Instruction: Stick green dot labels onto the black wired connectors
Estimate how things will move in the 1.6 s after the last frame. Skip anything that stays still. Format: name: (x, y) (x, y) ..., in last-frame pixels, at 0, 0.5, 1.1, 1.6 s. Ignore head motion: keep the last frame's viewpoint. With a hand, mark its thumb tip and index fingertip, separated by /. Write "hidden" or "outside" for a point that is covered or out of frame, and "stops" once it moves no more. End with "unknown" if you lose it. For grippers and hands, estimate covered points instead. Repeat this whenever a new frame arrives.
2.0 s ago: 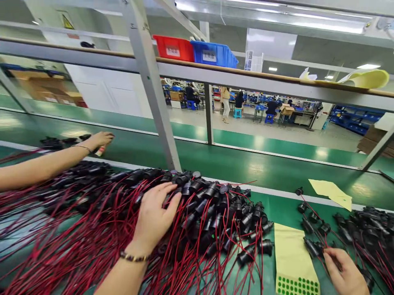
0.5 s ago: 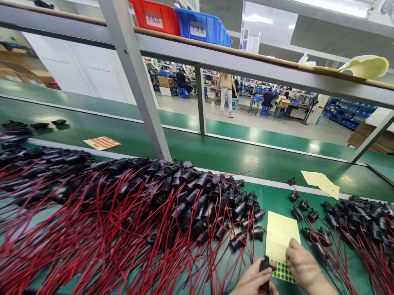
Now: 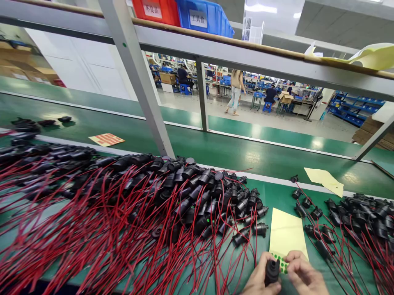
black connector with red wire: (272, 270) (272, 275) (273, 277) (273, 280)
left hand: (282, 292)/(275, 269) (283, 294)/(277, 275) stops
right hand: (289, 267)/(289, 278) (282, 274)/(283, 286) (281, 279)/(282, 288) (279, 283)/(281, 284)

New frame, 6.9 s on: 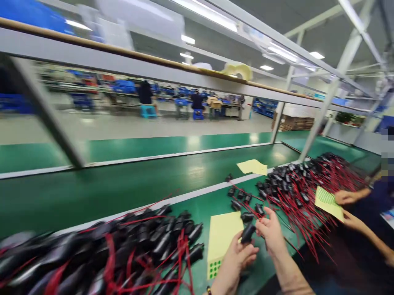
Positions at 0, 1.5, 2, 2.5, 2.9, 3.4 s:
black connector with red wire: (248, 234) outside outside outside outside outside
left hand: (252, 245)/(247, 234) outside outside outside stops
right hand: (257, 222)/(265, 210) outside unknown

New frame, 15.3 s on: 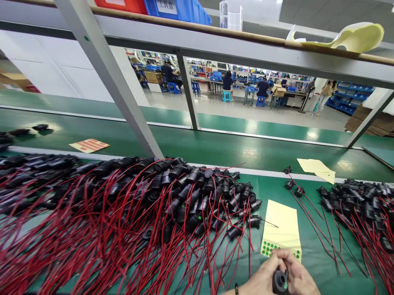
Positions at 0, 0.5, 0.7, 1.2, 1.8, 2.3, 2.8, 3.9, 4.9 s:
yellow sheet of green dot stickers: (281, 230) (281, 230) (282, 231) (283, 233) (283, 233) (284, 230) (301, 233) (305, 237) (305, 237)
black connector with red wire: (280, 281) (278, 259) (263, 211) (264, 203) (264, 196) stops
black connector with red wire: (289, 184) (289, 184) (289, 184) (289, 184) (289, 184) (289, 187) (289, 189) (276, 251) (277, 253)
left hand: outside/(281, 276) (283, 267)/(277, 255) (264, 221)/(265, 212) (267, 201)/(267, 194) (276, 248)/(276, 246) (279, 258)/(276, 233) (297, 257)/(296, 237) (286, 266)/(279, 250) (284, 263)/(280, 253)

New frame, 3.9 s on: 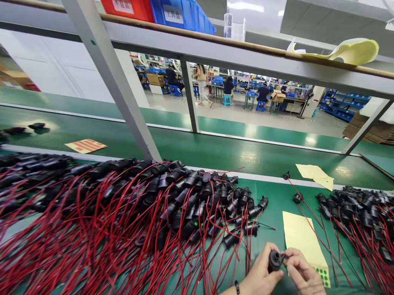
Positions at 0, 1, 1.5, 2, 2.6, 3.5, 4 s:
black connector with red wire: (275, 261) (276, 263) (278, 268) (279, 264) (273, 240) (266, 215) (266, 215)
black connector with red wire: (297, 197) (297, 197) (297, 197) (297, 197) (299, 198) (288, 257) (282, 260)
left hand: (285, 278)/(278, 260) (283, 274)/(279, 264) (281, 281)/(281, 268) (281, 277)/(283, 268) (268, 213)/(270, 201) (298, 275)/(293, 260) (289, 274)/(286, 262)
right hand: (289, 265)/(287, 271) (281, 263)/(283, 273) (282, 269)/(280, 253) (282, 264)/(277, 246) (303, 208)/(300, 210) (328, 268)/(327, 274) (327, 265)/(324, 257)

